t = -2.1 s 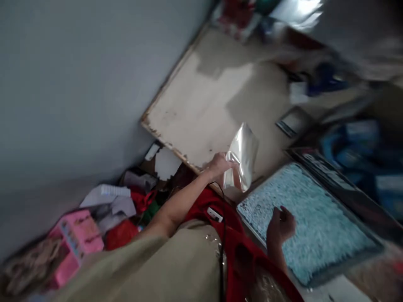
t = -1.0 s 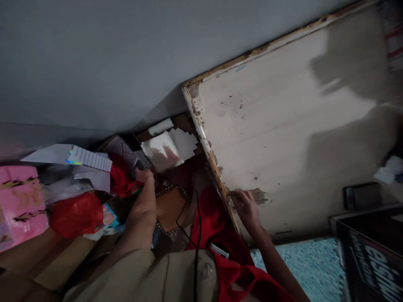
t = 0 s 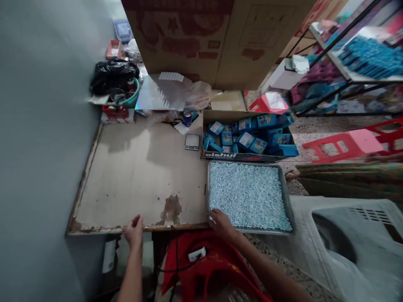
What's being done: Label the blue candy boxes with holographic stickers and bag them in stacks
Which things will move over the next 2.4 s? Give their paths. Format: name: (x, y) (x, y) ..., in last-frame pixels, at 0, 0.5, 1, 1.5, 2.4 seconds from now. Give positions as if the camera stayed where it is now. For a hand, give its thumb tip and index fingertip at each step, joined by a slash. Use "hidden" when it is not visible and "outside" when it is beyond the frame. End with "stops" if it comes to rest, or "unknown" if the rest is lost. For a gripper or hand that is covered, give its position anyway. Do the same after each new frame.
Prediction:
metal tray of blue pellets: (249, 196) (249, 196) (251, 189) (240, 182) (249, 185)
steel bowl: (334, 237) (334, 237) (334, 237) (334, 237) (326, 227)
left hand: (142, 217)/(142, 216) (172, 156)/(171, 155) (236, 148)/(236, 147) (226, 167)/(225, 165) (341, 213)/(334, 211)
right hand: (211, 220)/(206, 218) (224, 209)/(228, 197) (297, 174)/(303, 172) (270, 192)/(269, 190) (387, 249)/(384, 244)

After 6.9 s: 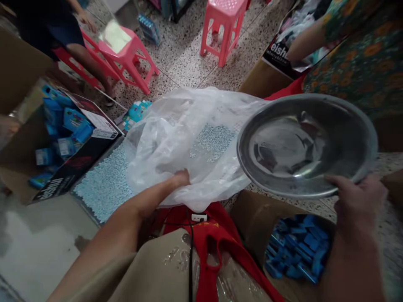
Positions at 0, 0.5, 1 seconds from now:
steel bowl: (307, 146) (313, 157) (197, 153)
large translucent plastic bag: (192, 149) (196, 147) (204, 145)
left hand: (198, 177)/(190, 161) (197, 174)/(196, 168) (179, 155)/(179, 148)
right hand: (324, 173)/(335, 174) (338, 183)/(350, 186) (208, 145)/(210, 144)

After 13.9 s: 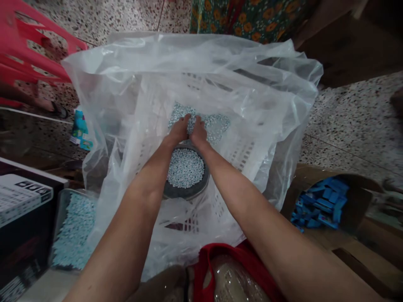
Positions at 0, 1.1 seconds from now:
left hand: (190, 134)/(192, 116) (191, 120)/(189, 109)
right hand: (188, 128)/(194, 117) (199, 136)/(207, 129)

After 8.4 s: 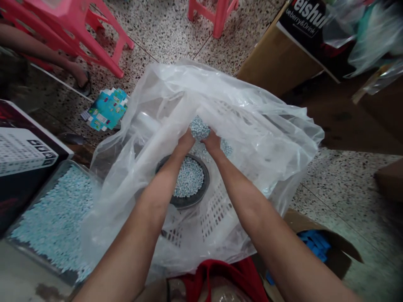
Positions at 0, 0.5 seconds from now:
right hand: (201, 138)/(203, 129) (196, 128)/(197, 126)

